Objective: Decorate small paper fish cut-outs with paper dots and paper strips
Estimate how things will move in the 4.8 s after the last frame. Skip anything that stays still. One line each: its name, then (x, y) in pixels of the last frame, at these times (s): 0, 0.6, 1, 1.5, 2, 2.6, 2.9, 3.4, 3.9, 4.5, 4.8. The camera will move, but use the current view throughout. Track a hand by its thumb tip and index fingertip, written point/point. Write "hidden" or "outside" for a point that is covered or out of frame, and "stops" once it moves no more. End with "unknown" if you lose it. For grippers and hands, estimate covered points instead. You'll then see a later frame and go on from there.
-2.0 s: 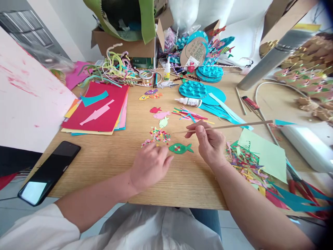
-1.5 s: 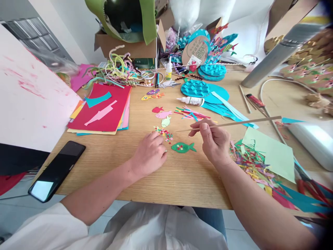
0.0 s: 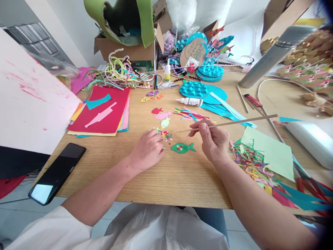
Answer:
long wooden skewer: (224, 124) (225, 124) (228, 123) (223, 133) (186, 153) (175, 156) (175, 155) (176, 152) (176, 152) (177, 152) (176, 155)
left hand: (164, 147)/(161, 151) (160, 140)/(162, 143) (159, 143)/(165, 148) (158, 143)/(165, 148) (159, 143)/(164, 148) (157, 140)/(160, 147) (156, 139)/(160, 147) (159, 142)/(161, 148) (159, 142)/(162, 150) (158, 141)/(161, 148) (161, 144)/(162, 151)
right hand: (201, 125)/(190, 129) (202, 125)/(190, 128) (203, 123)/(191, 127) (193, 132)/(184, 129) (177, 146)/(169, 146) (174, 153)/(164, 153) (174, 152)/(165, 152) (175, 149)/(166, 149) (175, 148)/(167, 149) (175, 148)/(164, 148) (174, 150)/(166, 153)

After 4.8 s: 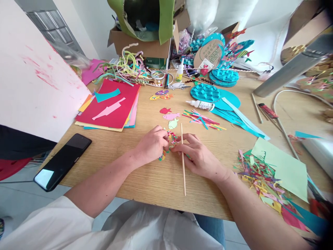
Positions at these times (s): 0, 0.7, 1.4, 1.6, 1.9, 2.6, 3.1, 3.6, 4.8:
long wooden skewer: (183, 158) (185, 160) (228, 147) (231, 144) (230, 141) (229, 140) (229, 141) (247, 143) (224, 122)
left hand: (167, 145)/(167, 152) (167, 144)/(171, 149) (162, 141)/(171, 145) (168, 144)/(174, 148) (187, 172)/(191, 157) (194, 179)/(189, 159) stops
right hand: (182, 153)/(173, 155) (183, 154)/(172, 154) (211, 131)/(204, 127) (218, 127)/(209, 124) (218, 126)/(209, 124) (220, 126)/(211, 123) (217, 126)/(210, 121) (225, 124)/(213, 114) (190, 121)/(184, 126)

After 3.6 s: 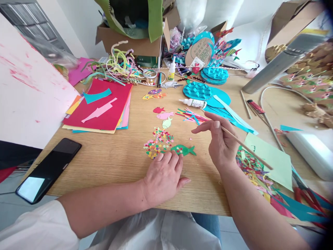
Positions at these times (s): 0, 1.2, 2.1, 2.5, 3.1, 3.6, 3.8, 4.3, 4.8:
long wooden skewer: (237, 140) (215, 120) (210, 112) (210, 117) (229, 121) (210, 125) (208, 128) (198, 133) (218, 129)
right hand: (217, 122)/(205, 113) (183, 121)/(177, 126) (182, 119)/(180, 127) (181, 127)/(178, 133) (195, 123)/(188, 130) (180, 135)/(178, 140) (178, 137)/(178, 140) (172, 140)/(171, 146) (186, 132)/(181, 135)

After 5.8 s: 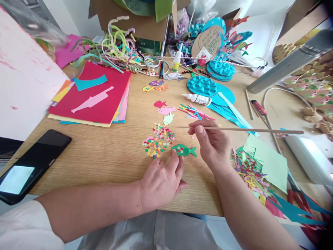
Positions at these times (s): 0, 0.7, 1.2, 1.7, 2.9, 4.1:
long wooden skewer: (233, 129) (227, 124) (212, 133) (212, 136) (230, 136) (218, 121)
right hand: (196, 127)/(189, 126) (188, 133)/(186, 136) (181, 138)/(173, 142) (179, 142)/(173, 146) (199, 132)/(190, 132) (190, 125)/(184, 130)

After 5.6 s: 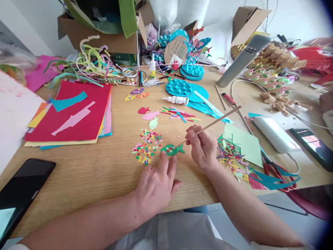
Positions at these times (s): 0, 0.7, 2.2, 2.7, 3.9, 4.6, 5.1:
long wooden skewer: (208, 126) (203, 128) (200, 128) (199, 129) (197, 130) stops

